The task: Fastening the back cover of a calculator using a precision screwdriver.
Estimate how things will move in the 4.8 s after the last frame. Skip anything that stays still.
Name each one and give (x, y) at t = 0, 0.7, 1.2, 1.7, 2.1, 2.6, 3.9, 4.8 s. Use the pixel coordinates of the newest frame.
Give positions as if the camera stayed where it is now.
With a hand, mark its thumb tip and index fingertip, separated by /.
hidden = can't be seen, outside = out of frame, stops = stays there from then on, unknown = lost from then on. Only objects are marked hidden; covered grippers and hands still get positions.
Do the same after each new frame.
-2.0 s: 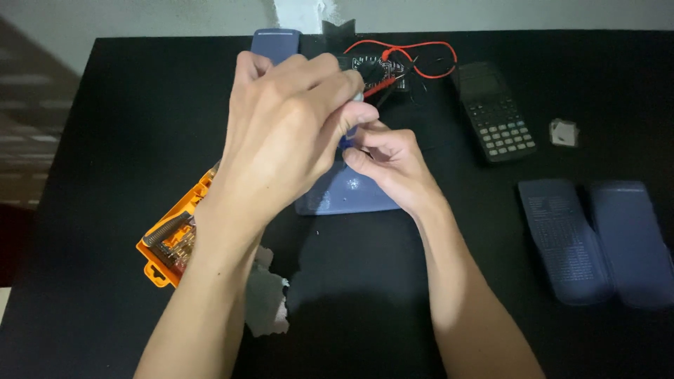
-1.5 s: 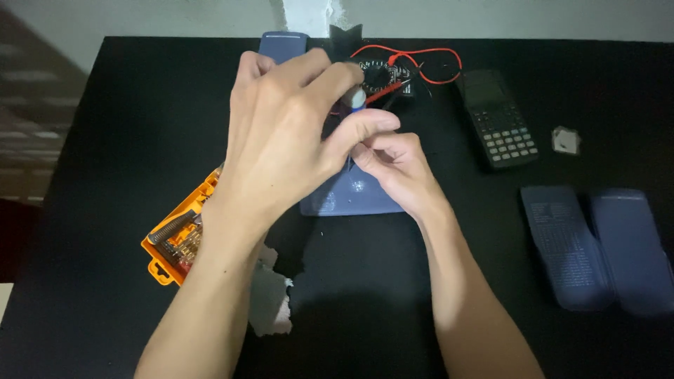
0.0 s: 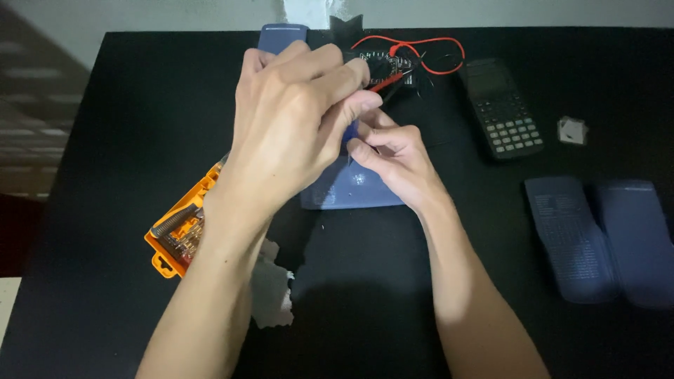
blue-handled screwdriver: (351, 131) (351, 135) (350, 133) (354, 140) (351, 135) (322, 85) (87, 21) (161, 60)
orange bit case with clear lid: (190, 223) (190, 223) (190, 223) (190, 223) (190, 223) (190, 223) (211, 207) (213, 219)
left hand: (373, 88)/(360, 88) (376, 99)/(362, 88) (369, 96)/(362, 90) (366, 95)/(357, 95) (368, 97)/(360, 99) (280, 22)/(295, 41) outside/(14, 45) (38, 68)/(34, 81)
right hand: (348, 145)/(345, 158) (350, 144)/(337, 134) (349, 147)/(370, 163) (354, 147)/(347, 155) (349, 147)/(351, 162) (390, 116)/(362, 99) (327, 165)/(313, 180) (309, 210)/(318, 208)

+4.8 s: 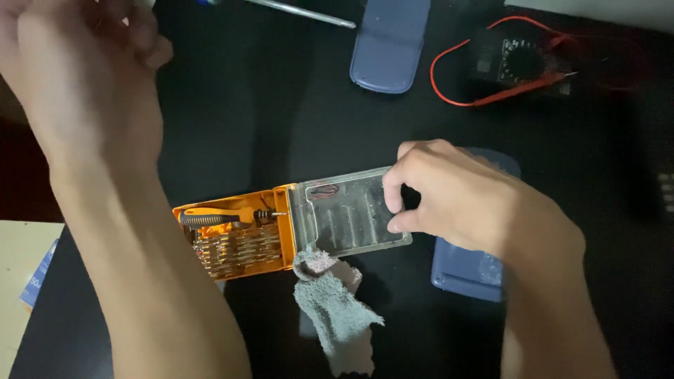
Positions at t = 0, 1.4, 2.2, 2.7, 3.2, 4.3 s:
blue-handled screwdriver: (258, 3) (328, 27) (283, 51) hidden hidden (421, 77)
left hand: outside/(93, 6) (100, 5)/(111, 32) outside/(162, 27) unknown
right hand: (397, 230)/(409, 230) (479, 130)/(485, 115) (482, 178)/(481, 155) (482, 159)/(471, 119) (556, 166)/(570, 129) (510, 152)/(536, 130)

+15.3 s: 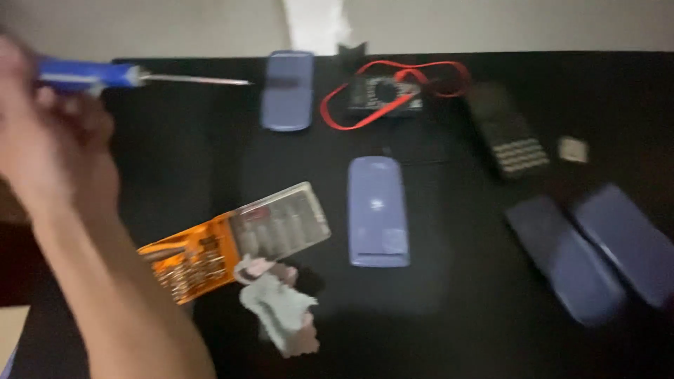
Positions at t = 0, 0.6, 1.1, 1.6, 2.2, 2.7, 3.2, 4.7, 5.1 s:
blue-handled screwdriver: (128, 76) (205, 176) (215, 180) (207, 176) (195, 175) (208, 168) (312, 162) (418, 188) (417, 188)
left hand: (26, 59)/(42, 101) (130, 99)/(118, 160) (153, 101)/(122, 161) (143, 109)/(95, 155) (125, 99)/(96, 163) (138, 88)/(112, 152) (264, 61)/(264, 115) (469, 155)/(423, 152) (468, 154)/(420, 151)

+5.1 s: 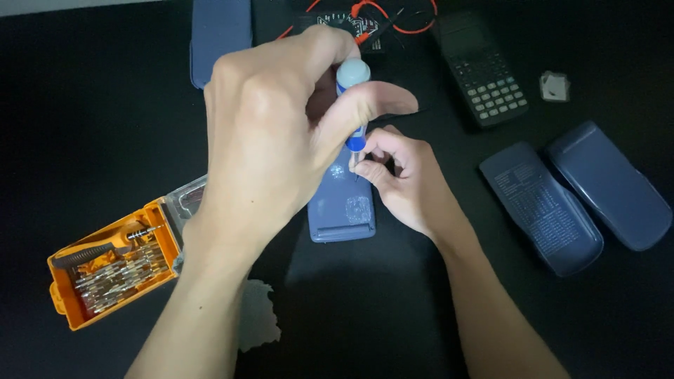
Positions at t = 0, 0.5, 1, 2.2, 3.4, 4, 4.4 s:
blue-handled screwdriver: (356, 135) (357, 135) (359, 133) (364, 144) (366, 143) (368, 152) (373, 152)
left hand: (406, 87)/(357, 91) (405, 86)/(368, 92) (402, 94)/(359, 91) (377, 115)/(383, 99) (397, 115)/(358, 113) (396, 124)/(365, 101) (376, 117)/(407, 114)
right hand: (356, 166)/(361, 172) (354, 164)/(365, 174) (353, 163)/(358, 171) (352, 168)/(348, 167) (351, 166)/(355, 169) (351, 168)/(349, 167) (356, 168)/(353, 164)

